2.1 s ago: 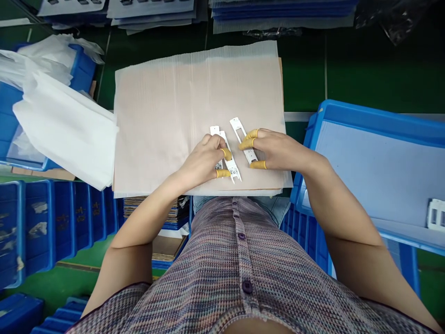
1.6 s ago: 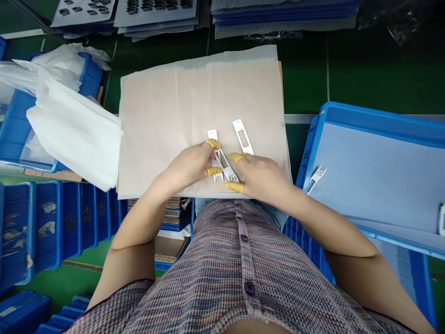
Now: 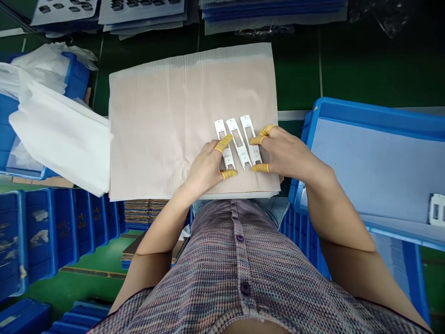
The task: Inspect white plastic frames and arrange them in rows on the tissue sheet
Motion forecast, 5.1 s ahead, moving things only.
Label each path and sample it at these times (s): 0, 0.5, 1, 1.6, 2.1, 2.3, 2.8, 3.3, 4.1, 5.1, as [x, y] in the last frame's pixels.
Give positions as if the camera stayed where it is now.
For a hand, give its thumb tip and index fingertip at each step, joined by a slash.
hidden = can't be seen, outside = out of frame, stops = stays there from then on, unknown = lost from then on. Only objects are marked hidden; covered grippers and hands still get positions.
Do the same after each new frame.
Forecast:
white plastic frame: [225, 145] [225, 144] [226, 149] [229, 149] [233, 154] [233, 154] [240, 81] [244, 88] [240, 88] [238, 92]
white plastic frame: [238, 143] [238, 143] [238, 143] [246, 136] [254, 86] [255, 88] stops
white plastic frame: [251, 140] [256, 139] [249, 143] [257, 135] [265, 85] [265, 87] [263, 90] stops
left hand: [232, 169]/[232, 139] [231, 170]/[230, 138] [232, 171]/[230, 141] [232, 173]/[233, 143] [232, 176]/[237, 147] [232, 180]/[234, 149] [243, 103]/[244, 66] [244, 110]/[248, 72] [234, 90]/[249, 90] [254, 113]/[263, 79]
right hand: [253, 167]/[251, 146] [260, 163]/[252, 148] [251, 168]/[244, 151] [252, 160]/[248, 139] [254, 113]/[254, 91] [256, 109]/[257, 85] [272, 99]/[275, 87] [268, 98]/[271, 78] [278, 89]/[266, 96] [267, 79]/[265, 70]

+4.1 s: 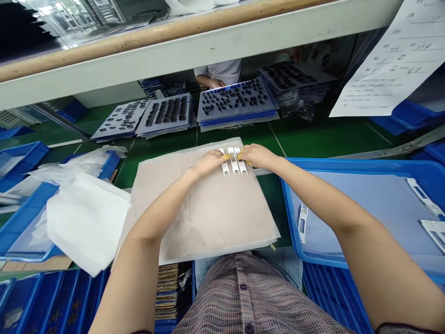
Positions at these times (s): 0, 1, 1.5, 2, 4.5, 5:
white plastic frame: [234, 161] [234, 161] [234, 149] [233, 147] [231, 156] [231, 156]
stack of tissue sheets on cardboard: [197, 202] [197, 202] [197, 202] [197, 202] [216, 201] [222, 200]
left hand: [221, 163]/[230, 161] [237, 175]/[237, 155] [233, 151]/[228, 141] [230, 157]/[227, 146] unknown
right hand: [248, 159]/[242, 163] [240, 154]/[238, 150] [230, 158]/[226, 146] [227, 159]/[230, 150] [255, 177]/[253, 165] [255, 179]/[251, 167]

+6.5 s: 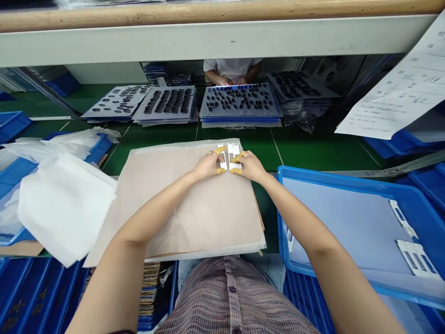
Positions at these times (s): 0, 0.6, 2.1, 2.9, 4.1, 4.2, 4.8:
white plastic frame: hidden hidden hidden hidden [241, 187] [237, 193] [227, 198]
white plastic frame: hidden hidden hidden hidden [253, 188] [249, 193] [239, 198]
white plastic frame: hidden hidden hidden hidden [269, 193] [264, 199] [252, 205]
left hand: [223, 170]/[227, 151] [227, 171]/[229, 151] [230, 171]/[233, 164] [257, 173]/[262, 163] [275, 218]/[273, 193] [265, 222]/[270, 201] [250, 227]/[255, 214]
right hand: [231, 171]/[230, 163] [239, 171]/[237, 163] [244, 173]/[241, 162] [408, 257]/[422, 259] [285, 191]/[284, 189] [274, 193]/[278, 177] [241, 199]/[247, 187]

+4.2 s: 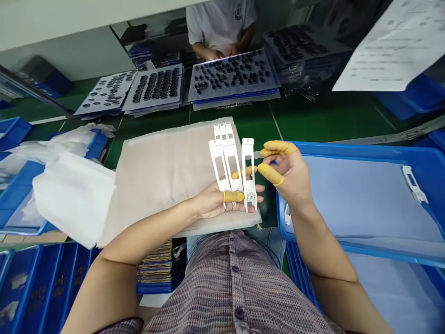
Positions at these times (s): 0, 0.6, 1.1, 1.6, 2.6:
white plastic frame: [220, 170] [213, 177] [216, 180] [209, 184] [215, 181]
white plastic frame: [233, 169] [225, 176] [229, 181] [229, 187] [227, 179]
white plastic frame: [249, 173] [236, 181] [240, 189] [242, 192] [236, 188]
left hand: [247, 196]/[257, 175] [234, 202]/[243, 190] [235, 207]/[245, 190] [222, 211]/[247, 196] [235, 204]/[234, 196]
right hand: [257, 165]/[264, 149] [222, 175]/[232, 164] [236, 152]/[235, 166] [228, 159]/[232, 166] [232, 152]/[232, 168]

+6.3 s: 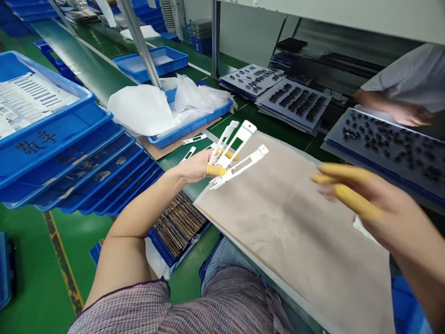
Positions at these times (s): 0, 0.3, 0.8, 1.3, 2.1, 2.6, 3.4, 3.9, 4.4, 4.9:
white plastic frame: [222, 144] [215, 155] [162, 165] [233, 195] outside outside outside [338, 247] [323, 239] [348, 208]
white plastic frame: [235, 146] [231, 151] [210, 153] stops
white plastic frame: [240, 167] [229, 176] [180, 166] [258, 199] outside outside outside [348, 253] [333, 253] [368, 224]
left hand: [229, 176]/[235, 162] [218, 182]/[222, 172] [184, 178]/[186, 168] [247, 214]/[266, 212] outside [408, 310]/outside [360, 310]/[353, 308] [332, 227]/[346, 232] [312, 266]/[313, 249] [328, 223]/[333, 216]
right hand: [323, 185]/[317, 169] [236, 130]/[239, 129] [210, 135]/[213, 125] [254, 200]/[252, 188] outside [444, 309]/[423, 304] outside [351, 276]/[328, 261] [326, 281]/[327, 263] [351, 244]/[353, 235]

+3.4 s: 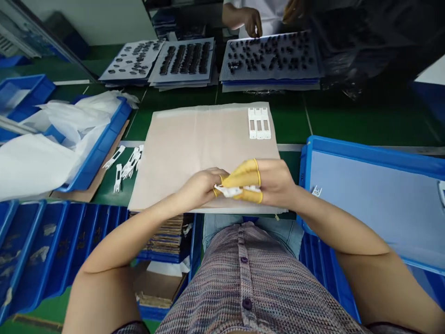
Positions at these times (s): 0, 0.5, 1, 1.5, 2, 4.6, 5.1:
stack of tissue sheets on cardboard: [207, 156] [207, 156] [207, 156] [207, 156] [207, 156] [212, 168] [204, 157]
white plastic frame: [228, 191] [234, 159] [229, 161] [228, 128] [240, 120] [251, 127] [251, 127]
white plastic frame: [249, 189] [240, 159] [238, 165] [245, 130] [247, 120] [257, 128] [257, 128]
white plastic frame: [442, 193] [442, 193] [442, 193] [442, 193] [442, 193] [442, 193] outside
left hand: [232, 188]/[237, 190] [231, 149]/[241, 145] [231, 183]/[230, 172] [226, 148]/[228, 141] [236, 137]/[238, 132] unknown
right hand: [232, 196]/[225, 192] [245, 171]/[232, 173] [243, 185]/[241, 174] [245, 150]/[246, 143] [246, 136]/[247, 131] [278, 187]/[281, 172] outside

